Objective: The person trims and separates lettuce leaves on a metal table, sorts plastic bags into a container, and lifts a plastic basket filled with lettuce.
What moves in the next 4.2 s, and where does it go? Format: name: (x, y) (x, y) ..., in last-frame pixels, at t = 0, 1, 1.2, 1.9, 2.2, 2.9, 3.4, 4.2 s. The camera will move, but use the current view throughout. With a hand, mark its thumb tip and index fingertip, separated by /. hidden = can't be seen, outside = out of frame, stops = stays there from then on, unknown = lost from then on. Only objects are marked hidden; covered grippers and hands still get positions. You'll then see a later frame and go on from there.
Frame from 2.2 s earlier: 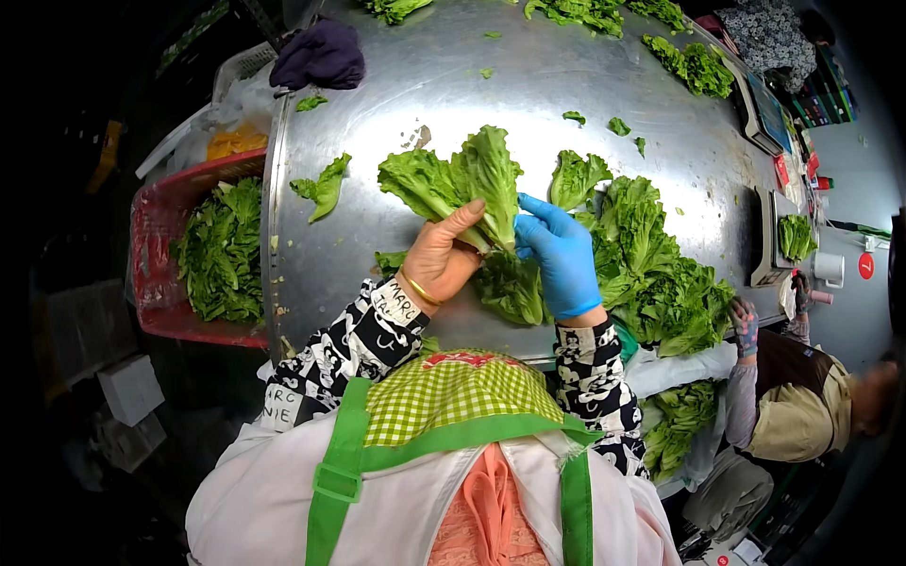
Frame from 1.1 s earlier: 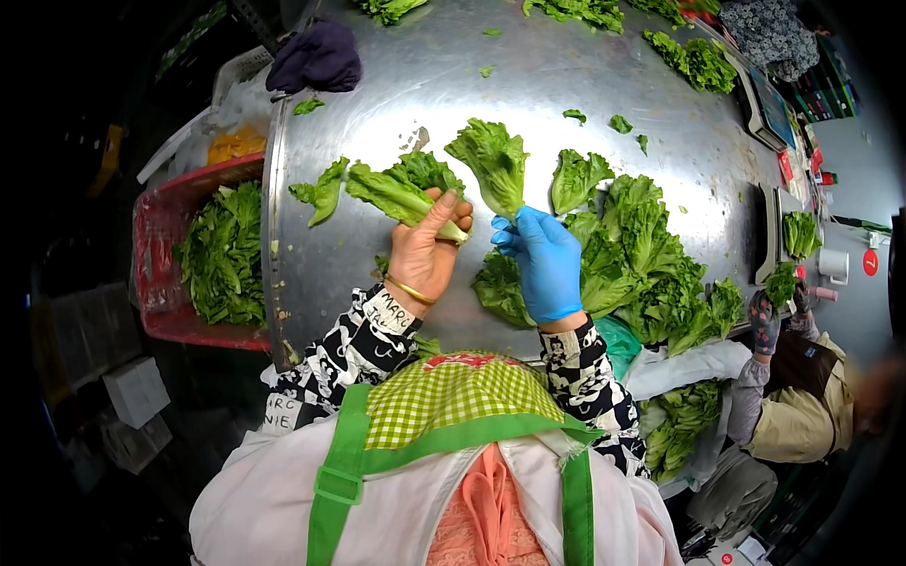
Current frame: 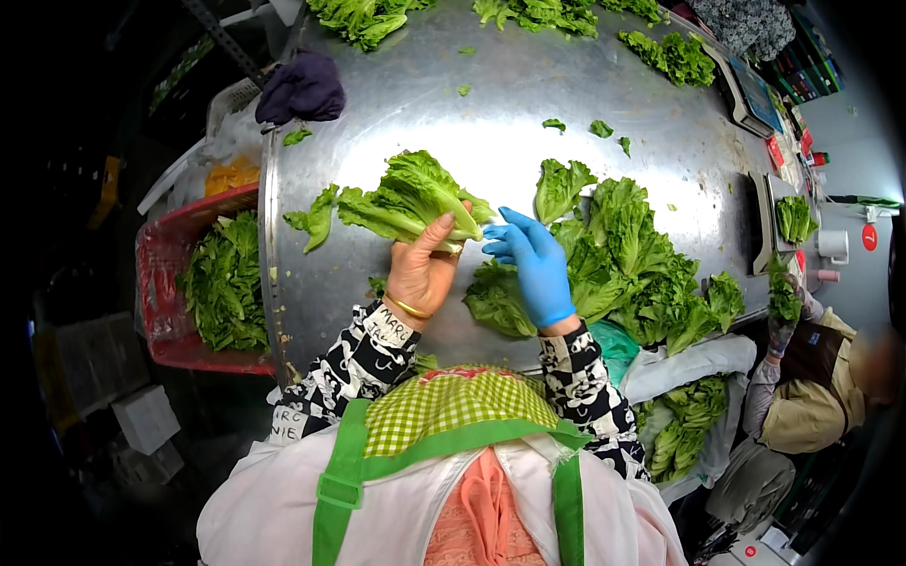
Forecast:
small bunch of lettuce: (416, 202) (705, 183) (693, 194) (685, 204) stops
bunch of frilly lettuce: (561, 188) (561, 188) (561, 194) (541, 180) (527, 190) (430, 274) (446, 275) (449, 308)
left hand: (447, 220)/(439, 190) (549, 205)/(519, 189) (550, 223)/(527, 200) (538, 215)/(535, 228) (524, 231)/(517, 231) (435, 298)/(422, 269) (434, 308)/(429, 277) (425, 334)/(425, 309)
right hand: (506, 229)/(506, 212) (691, 206)/(700, 197) (683, 212)/(700, 204) (585, 233)/(593, 223) (546, 230)/(544, 234) (516, 282)/(512, 265) (452, 312)/(489, 210) (467, 293)/(467, 289)

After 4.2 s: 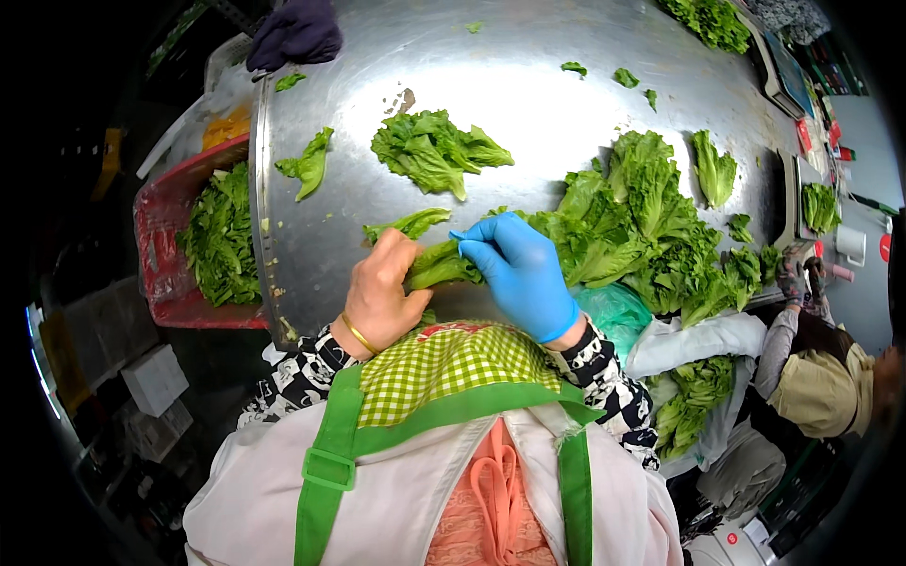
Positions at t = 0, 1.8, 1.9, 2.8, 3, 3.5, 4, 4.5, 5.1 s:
bunch of frilly lettuce: (446, 263) (405, 194) (404, 193) (413, 187) (427, 186) (435, 187) (436, 189) (437, 185) (432, 181)
left hand: (424, 287)/(423, 261) (443, 221)/(458, 195) (441, 221)/(458, 195) (446, 201)/(457, 183) (454, 210)/(467, 189) (448, 201)/(469, 183) (461, 217)/(476, 195) (470, 221)/(477, 203) (453, 208)/(467, 185)
right hand: (470, 244)/(470, 240) (460, 239)/(481, 209) (467, 235)/(487, 209) (481, 237)/(508, 213) (489, 228)/(502, 213) (495, 219)/(494, 222) (502, 220)/(492, 224) (492, 222)/(507, 217) (483, 231)/(489, 221)

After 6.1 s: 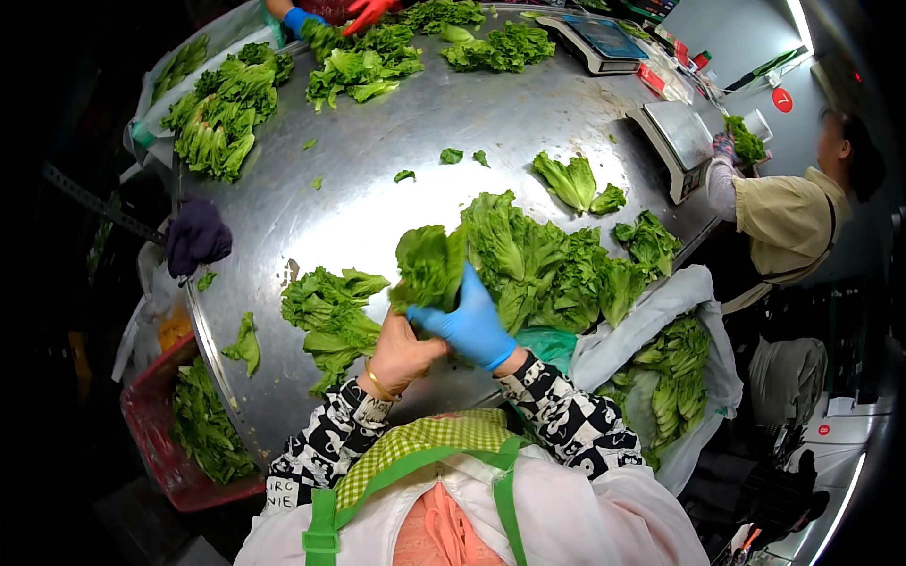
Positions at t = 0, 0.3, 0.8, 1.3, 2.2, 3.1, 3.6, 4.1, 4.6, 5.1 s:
bunch of frilly lettuce: (429, 269) (541, 174) (547, 181) stops
large bunch of lettuce: (500, 241) (500, 241) (500, 241) (495, 234) (366, 327) (365, 315) (360, 325) (329, 366) (362, 344) (363, 324)
left hand: (460, 341)/(438, 285) (438, 317)/(420, 286) (431, 337)/(422, 321) (436, 330)/(430, 309) (382, 330)/(368, 316) (375, 327)/(387, 326) (400, 338)/(389, 323) (373, 344)/(363, 333) (401, 342)/(405, 333) (391, 334)/(393, 323)
right hand: (415, 309)/(435, 252) (520, 199)/(532, 182) (546, 198)/(575, 166) (501, 278)/(530, 229) (430, 286)/(416, 298) (419, 325)/(413, 334) (407, 329)/(403, 333) (442, 370)/(451, 362) (460, 351)/(477, 355) (423, 331)/(429, 340)

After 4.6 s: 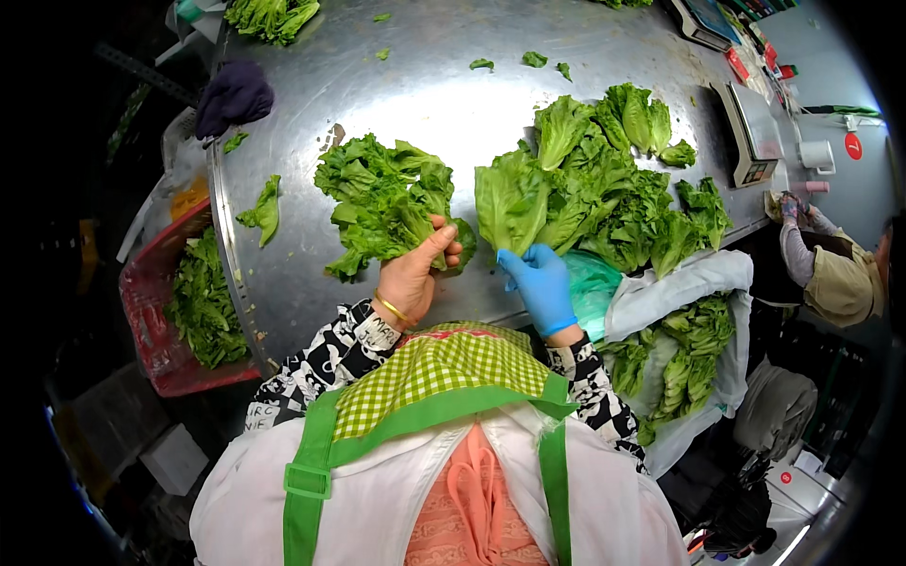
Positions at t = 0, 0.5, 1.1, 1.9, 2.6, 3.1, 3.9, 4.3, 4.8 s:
large bunch of lettuce: (399, 224) (409, 199) (397, 292) (427, 290) (420, 304) (359, 268) (394, 212) (386, 201) (381, 201)
left hand: (446, 228)/(451, 221) (440, 214)/(443, 205) (409, 275)/(401, 248) (399, 289)/(406, 262) (416, 296)/(416, 271) (385, 287)/(388, 252) (426, 229)/(445, 224) (413, 218)/(426, 207) (417, 212)/(425, 208)
right hand: (503, 255)/(518, 265) (474, 221)/(477, 234) (486, 254)/(485, 235) (466, 243)/(472, 247) (456, 268)/(443, 230) (507, 204)/(500, 195) (459, 212)/(472, 217) (439, 224)/(442, 212) (439, 211)/(442, 193)

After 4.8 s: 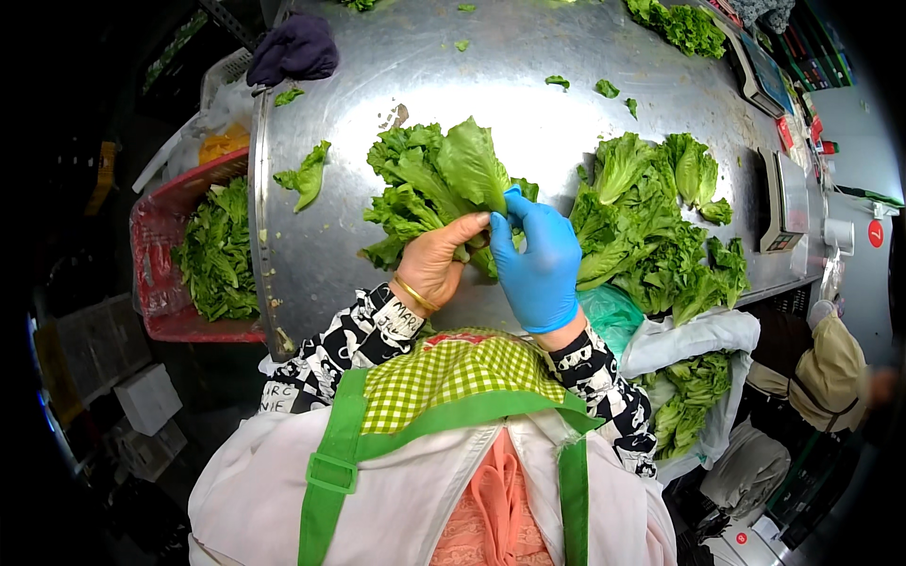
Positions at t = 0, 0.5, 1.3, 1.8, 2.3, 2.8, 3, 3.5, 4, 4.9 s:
large bunch of lettuce: (439, 195) (403, 168) (421, 173) (425, 196) (449, 190) (438, 196) (431, 184) (454, 190) (465, 182) (752, 189)
left hand: (477, 216)/(484, 214) (419, 180)/(426, 173) (448, 204)/(458, 194) (450, 205)/(472, 203) (469, 207)/(485, 200) (479, 216)/(486, 210) (457, 199)/(464, 192) (481, 223)/(490, 220) (470, 209)/(481, 207) (596, 213)/(587, 172)
right hand: (502, 222)/(511, 205) (477, 278)/(474, 253) (466, 276)/(484, 270) (519, 217)/(504, 213) (516, 228)/(513, 224) (507, 232)/(520, 227) (534, 239)/(550, 233) (493, 249)/(504, 244) (492, 241)/(544, 193) (734, 206)/(771, 208)

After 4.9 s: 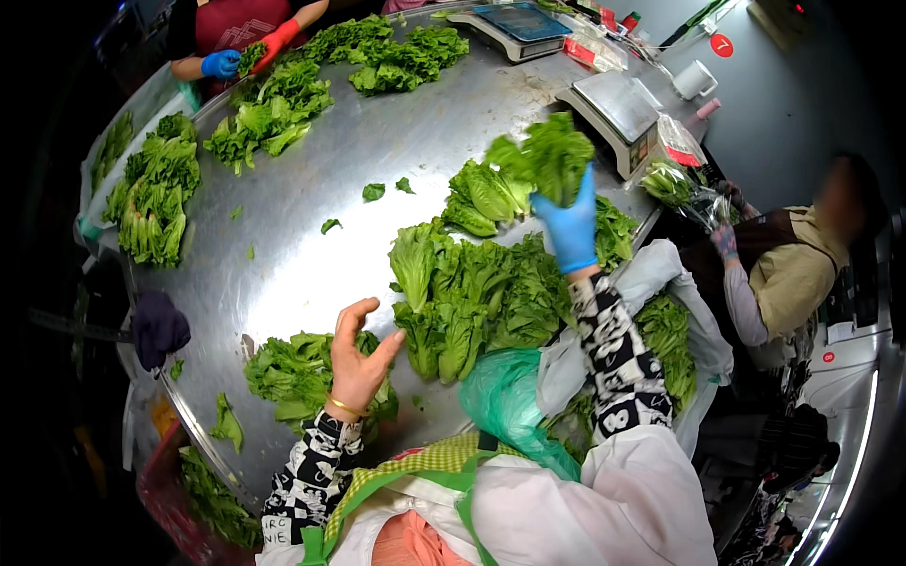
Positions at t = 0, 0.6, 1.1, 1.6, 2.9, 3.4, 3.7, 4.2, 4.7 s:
large bunch of lettuce: (549, 158) (521, 188) hidden hidden hidden hidden (520, 234) stops
pile of loose lettuce leaves: (309, 376) (300, 388) (248, 447) (224, 504) stops
single lettuce leaf: (226, 423) (226, 423) (226, 423) (226, 423) (318, 458) (210, 473) hidden hidden hidden
romaine lettuce head: (459, 344) (459, 344) (459, 344) (459, 344) (459, 344) (459, 344) (459, 344) (473, 320) (374, 402)
left hand: (402, 334)/(379, 301) (376, 403)/(364, 369) (301, 493)/(288, 473) (300, 485)/(283, 465) (389, 454)/(378, 441) (228, 474)/(208, 468) (257, 458)/(224, 440) (372, 452)/(364, 436) (387, 408)/(409, 381)
right hand: (535, 198)/(578, 158) (536, 205)/(557, 169) (484, 299)/(483, 258) (442, 359)/(441, 316) (372, 348)/(373, 326) (446, 375)/(451, 357) (466, 371)/(480, 352) (471, 347)/(496, 338) (423, 421)/(429, 405)

